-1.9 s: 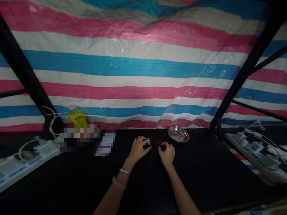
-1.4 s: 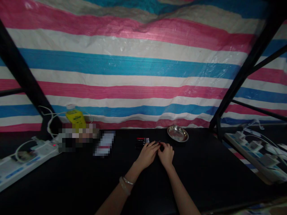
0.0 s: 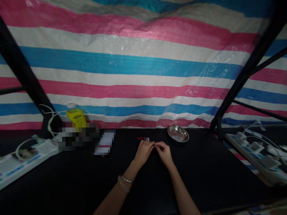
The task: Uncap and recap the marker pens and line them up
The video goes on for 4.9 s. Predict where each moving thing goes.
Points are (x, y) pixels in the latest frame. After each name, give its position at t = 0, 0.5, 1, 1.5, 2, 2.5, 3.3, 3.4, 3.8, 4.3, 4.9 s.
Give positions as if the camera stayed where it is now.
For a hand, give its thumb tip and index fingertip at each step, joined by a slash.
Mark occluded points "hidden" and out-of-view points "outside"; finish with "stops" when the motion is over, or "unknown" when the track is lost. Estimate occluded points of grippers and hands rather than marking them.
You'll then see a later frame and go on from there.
left hand: (154, 146)/(156, 143) (152, 142)/(152, 142) (152, 143)/(152, 142) (153, 144)/(155, 142) (153, 144)/(156, 140) (152, 146)/(157, 140) (149, 145)/(148, 146) (150, 146)/(149, 146) (153, 149)/(148, 148) (155, 146)/(152, 146) (153, 145)/(154, 143)
right hand: (156, 145)/(154, 143) (161, 148)/(155, 144) (161, 144)/(158, 143) (159, 143)/(160, 139) (155, 145)/(156, 139) (157, 144)/(156, 137) (159, 142)/(161, 140) (158, 142)/(161, 140) (158, 142)/(161, 140) (158, 142)/(160, 141) (155, 144)/(156, 141)

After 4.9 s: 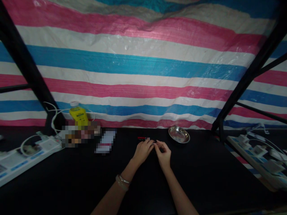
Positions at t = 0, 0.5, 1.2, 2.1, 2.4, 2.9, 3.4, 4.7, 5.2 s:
black marker pen: hidden hidden (145, 153) (144, 154) (142, 154) (142, 153) (142, 153) (139, 151) (139, 151)
left hand: (153, 145)/(154, 143) (153, 146)/(155, 141) (148, 143)/(148, 142) (135, 147)/(135, 146) (135, 146)/(135, 145) (139, 150)/(138, 149) (139, 155)/(138, 154) (122, 141)/(122, 139) (76, 140)/(65, 143)
right hand: (155, 145)/(156, 142) (154, 145)/(154, 145) (161, 141)/(162, 142) (149, 153)/(147, 149) (146, 153)/(144, 149) (146, 153)/(145, 151) (146, 153)/(144, 151) (146, 153)/(140, 148) (147, 152)/(141, 147)

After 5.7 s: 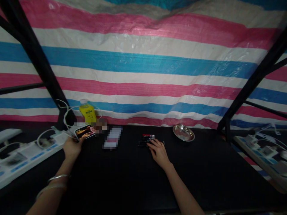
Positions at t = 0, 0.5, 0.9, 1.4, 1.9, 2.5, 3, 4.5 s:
left hand: (86, 133)/(80, 140) (87, 138)/(79, 142) (84, 139)/(79, 143) (82, 134)/(71, 138) (149, 142)/(149, 141) (164, 150)/(164, 152) (161, 147)/(165, 145) (164, 155)/(164, 151)
right hand: (151, 149)/(146, 144) (152, 149)/(147, 144) (152, 149)/(147, 144) (164, 142)/(161, 138) (166, 143)/(164, 141) (165, 142)/(164, 141) (167, 140)/(166, 141) (168, 139)/(168, 140)

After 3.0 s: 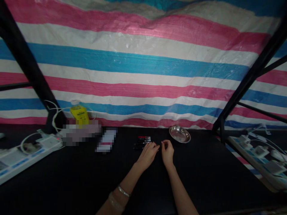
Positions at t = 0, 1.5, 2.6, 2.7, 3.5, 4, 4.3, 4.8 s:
left hand: (157, 150)/(161, 148) (160, 157)/(160, 153) (155, 154)/(159, 153) (155, 153)/(159, 151) (154, 146)/(155, 143) (154, 146)/(156, 146) (152, 144)/(153, 142) (152, 143)/(153, 143)
right hand: (163, 142)/(162, 143) (164, 142)/(164, 142) (163, 143)/(163, 143) (163, 142)/(164, 142) (158, 142)/(159, 141) (158, 142)/(159, 142) (157, 145)/(155, 145) (159, 146)/(159, 151)

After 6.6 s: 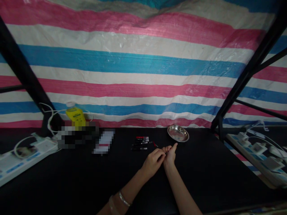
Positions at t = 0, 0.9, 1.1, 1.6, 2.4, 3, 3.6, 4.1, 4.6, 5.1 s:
black marker pen: (141, 143) (141, 143) (141, 143) (141, 143) (141, 143) (141, 143) (142, 140) (142, 139) (144, 140) (151, 141)
left hand: (164, 155)/(167, 157) (165, 156)/(168, 158) (164, 156)/(167, 158) (154, 145)/(154, 144) (154, 149)/(155, 140) (139, 142)/(134, 137) (138, 142)/(138, 135) (138, 140)/(140, 137) (140, 140)/(142, 137) (146, 143)/(149, 139)
right hand: (178, 143)/(170, 151) (178, 143)/(171, 151) (176, 142)/(170, 151) (156, 141)/(156, 144) (152, 145)/(154, 141) (152, 142)/(153, 139) (151, 143)/(152, 139) (152, 144)/(151, 139) (151, 145)/(150, 141) (160, 140)/(159, 136)

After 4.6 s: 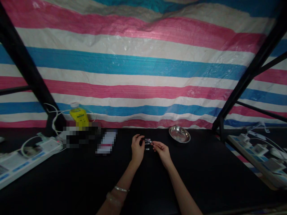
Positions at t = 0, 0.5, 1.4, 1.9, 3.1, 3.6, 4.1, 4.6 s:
black marker pen: (146, 140) (153, 141) (139, 136) (143, 141) hidden hidden hidden hidden
left hand: (142, 141)/(144, 137) (148, 143)/(151, 139) (141, 137)/(141, 135) (137, 142)/(139, 140) (151, 148)/(153, 143) (153, 149)/(156, 148) (152, 149)/(155, 149) (151, 144)/(153, 143)
right hand: (153, 145)/(152, 142) (162, 141)/(161, 137) (153, 148)/(150, 146) (150, 149)/(147, 145) (158, 148)/(155, 143) (158, 147)/(157, 147) (156, 148)/(157, 148) (157, 144)/(157, 144)

